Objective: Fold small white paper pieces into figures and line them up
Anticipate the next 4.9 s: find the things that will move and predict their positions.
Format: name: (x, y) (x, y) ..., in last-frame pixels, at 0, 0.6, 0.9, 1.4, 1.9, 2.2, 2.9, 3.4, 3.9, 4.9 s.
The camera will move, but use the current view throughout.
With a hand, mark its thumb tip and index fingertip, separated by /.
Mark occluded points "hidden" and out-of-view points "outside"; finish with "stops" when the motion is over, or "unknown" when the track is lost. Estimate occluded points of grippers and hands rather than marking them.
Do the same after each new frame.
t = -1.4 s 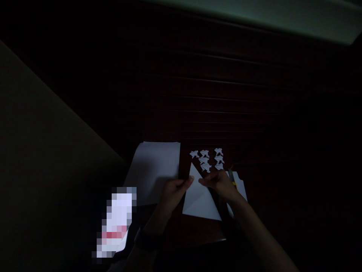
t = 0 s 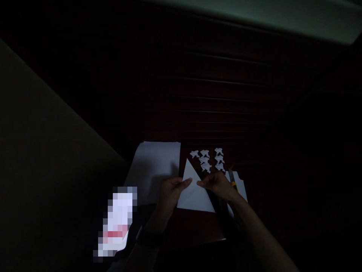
folded white paper sheet: (193, 192) (191, 190) (193, 191) (186, 202) (195, 168) (188, 170) (183, 185) (182, 185) (178, 185) (168, 181)
right hand: (200, 183)/(204, 189) (199, 185)/(205, 191) (200, 186)/(208, 192) (197, 199)/(202, 203) (204, 175)/(204, 180) (197, 179)/(200, 184) (197, 189)/(202, 193) (197, 187)/(200, 191) (200, 190)/(205, 195) (208, 191)/(212, 194)

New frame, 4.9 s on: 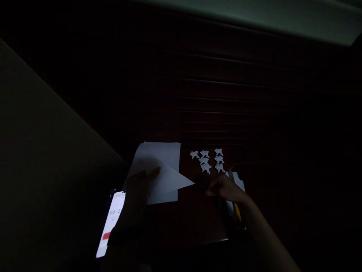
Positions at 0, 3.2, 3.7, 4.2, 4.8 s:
folded white paper sheet: (167, 181) (203, 176) (196, 184) (188, 182) (186, 182)
left hand: (161, 169)/(152, 180) (195, 185)/(193, 182) (184, 171)/(194, 171) (181, 167)/(191, 168) (177, 165)/(189, 166)

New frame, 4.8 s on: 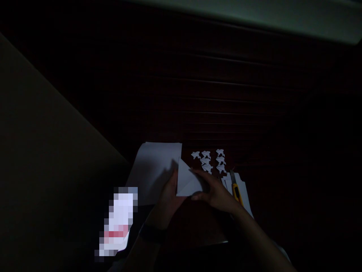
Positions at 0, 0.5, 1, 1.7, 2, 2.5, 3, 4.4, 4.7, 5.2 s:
folded white paper sheet: (188, 183) (188, 182) (198, 179) (198, 188) (200, 196) (200, 170) (190, 179) (188, 183) (193, 193) (192, 176)
left hand: (179, 166)/(191, 167) (179, 168)/(191, 167) (192, 182)/(194, 172) (190, 190)/(194, 180) (187, 193)/(192, 182) (180, 168)/(183, 163) (189, 176)/(187, 175) (179, 171)/(180, 171) (189, 185)/(191, 180) (182, 172)/(182, 173)
right hand: (194, 202)/(195, 171) (196, 194)/(195, 170) (215, 167)/(212, 173) (210, 189)/(206, 178) (213, 190)/(208, 182) (210, 177)/(205, 171) (205, 178)/(202, 167) (201, 187)/(199, 178) (207, 194)/(203, 183) (204, 180)/(209, 161)

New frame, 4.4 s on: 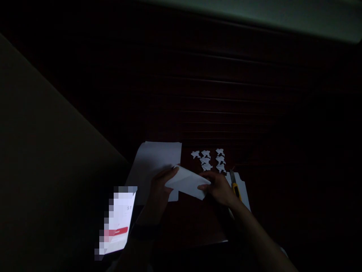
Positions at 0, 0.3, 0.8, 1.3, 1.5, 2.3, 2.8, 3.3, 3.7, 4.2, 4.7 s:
folded white paper sheet: (188, 182) (192, 192) (192, 175) (192, 175) (192, 176) (191, 177) (193, 170) (202, 199) stops
left hand: (178, 171)/(180, 170) (189, 185)/(190, 179) (182, 172)/(181, 173) (183, 173)/(182, 171) (183, 172)/(182, 172) (184, 171)/(183, 172) (184, 171)/(182, 167) (192, 183)/(194, 176) (196, 179)/(194, 175) stops
right hand: (200, 187)/(199, 177) (206, 193)/(203, 182) (203, 180)/(209, 160) (206, 176)/(208, 162) (204, 175)/(207, 161) (199, 186)/(198, 175) (199, 181)/(200, 172) (203, 178)/(201, 163) (202, 175)/(200, 173) (204, 173)/(202, 174) (204, 174)/(204, 175)

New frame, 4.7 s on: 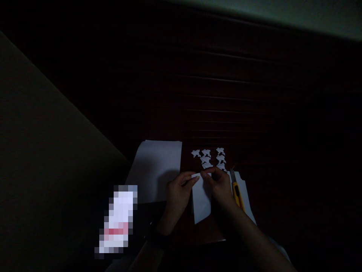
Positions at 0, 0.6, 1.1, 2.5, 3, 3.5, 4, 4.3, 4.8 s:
folded white paper sheet: (201, 197) (202, 196) (201, 196) (201, 200) (204, 200) (204, 190) (202, 186) (201, 184) (199, 182)
left hand: (197, 178)/(196, 174) (197, 178)/(196, 174) (195, 176)/(194, 173) (194, 176)/(194, 173) (193, 176)/(193, 172) (195, 178)/(197, 181) (196, 180)/(196, 183) (195, 180)/(194, 182) (193, 178)/(193, 180)
right hand: (205, 173)/(204, 174) (205, 173)/(205, 174) (203, 175)/(205, 179) (207, 172)/(207, 177) (206, 173)/(208, 181) (209, 171)/(210, 177) (208, 171)/(209, 179) (203, 176)/(209, 183) (205, 174)/(207, 181)

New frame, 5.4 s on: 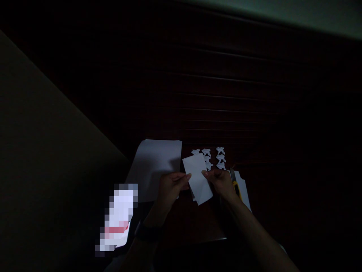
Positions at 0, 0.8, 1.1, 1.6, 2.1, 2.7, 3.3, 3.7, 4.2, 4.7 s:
folded white paper sheet: (197, 178) (196, 175) (194, 174) (191, 172) (187, 170) (192, 175) (201, 179) (198, 183) (198, 188) (189, 179)
left hand: (191, 175)/(191, 177) (193, 176)/(192, 180) (190, 174)/(191, 178) (188, 173)/(188, 177) (184, 172)/(185, 175) (187, 174)/(187, 178) (201, 190)/(201, 188) (201, 184)/(200, 183) (203, 187)/(202, 186) (194, 177)/(197, 175)
right hand: (205, 172)/(206, 178) (204, 174)/(207, 181) (203, 174)/(205, 183) (203, 174)/(205, 186) (201, 176)/(205, 188) (208, 172)/(209, 182) (208, 174)/(213, 177) (208, 176)/(213, 177) (215, 169)/(218, 170) (198, 180)/(201, 183)

